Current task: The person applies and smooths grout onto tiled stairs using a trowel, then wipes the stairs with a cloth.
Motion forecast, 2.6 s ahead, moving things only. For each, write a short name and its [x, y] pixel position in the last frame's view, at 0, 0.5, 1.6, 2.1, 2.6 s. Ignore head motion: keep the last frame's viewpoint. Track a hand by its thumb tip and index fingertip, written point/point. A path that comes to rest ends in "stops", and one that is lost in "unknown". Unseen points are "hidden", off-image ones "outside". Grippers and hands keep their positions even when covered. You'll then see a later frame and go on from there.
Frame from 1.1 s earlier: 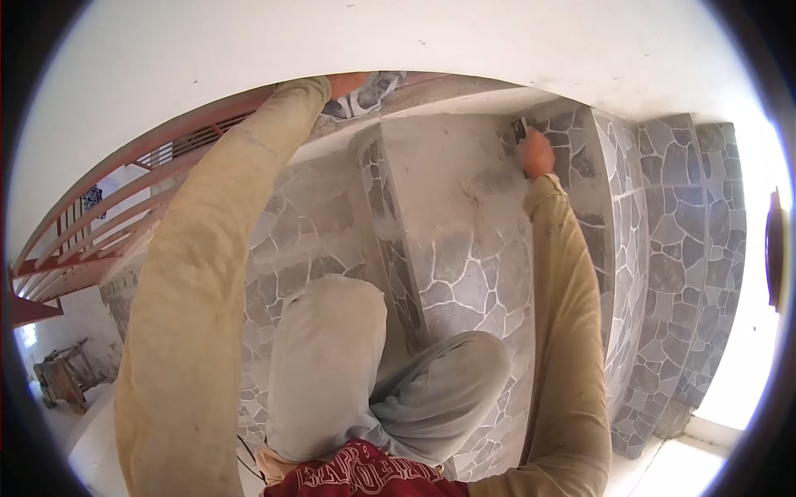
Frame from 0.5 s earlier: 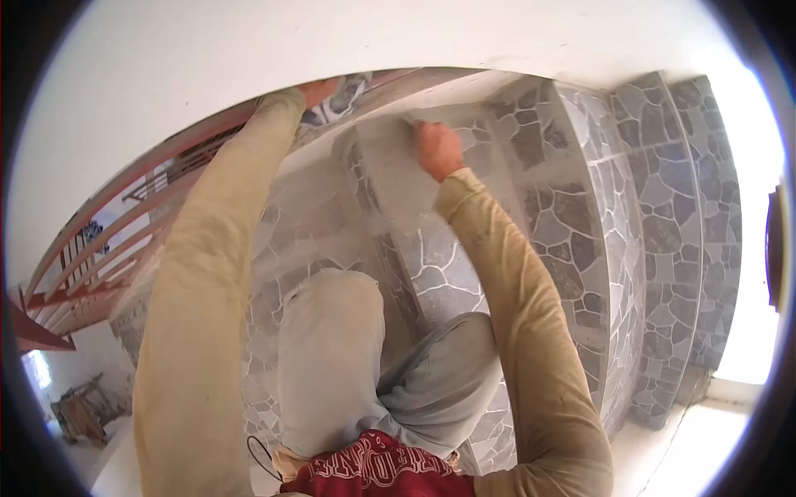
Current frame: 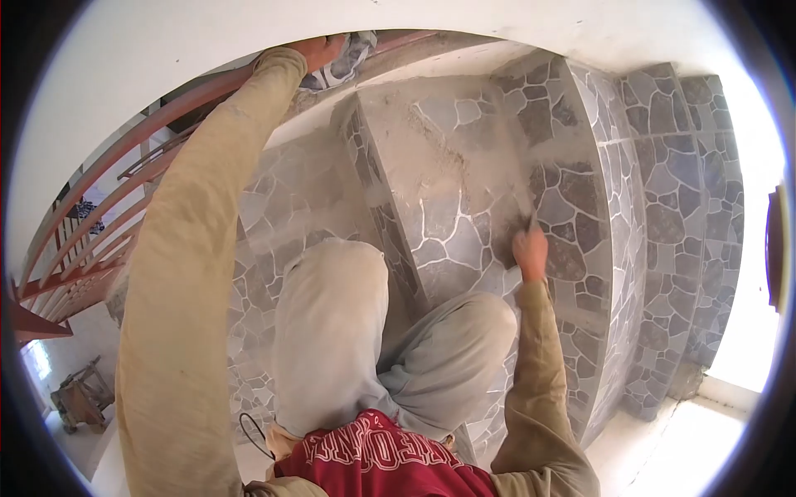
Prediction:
flat dark hand brush: [516, 234] [511, 185] [460, 112] [390, 127] [450, 173]
right hand: [518, 230]/[523, 222] [512, 176]/[514, 176] [472, 104]/[477, 102] [396, 132]/[407, 124] [462, 174]/[476, 156]

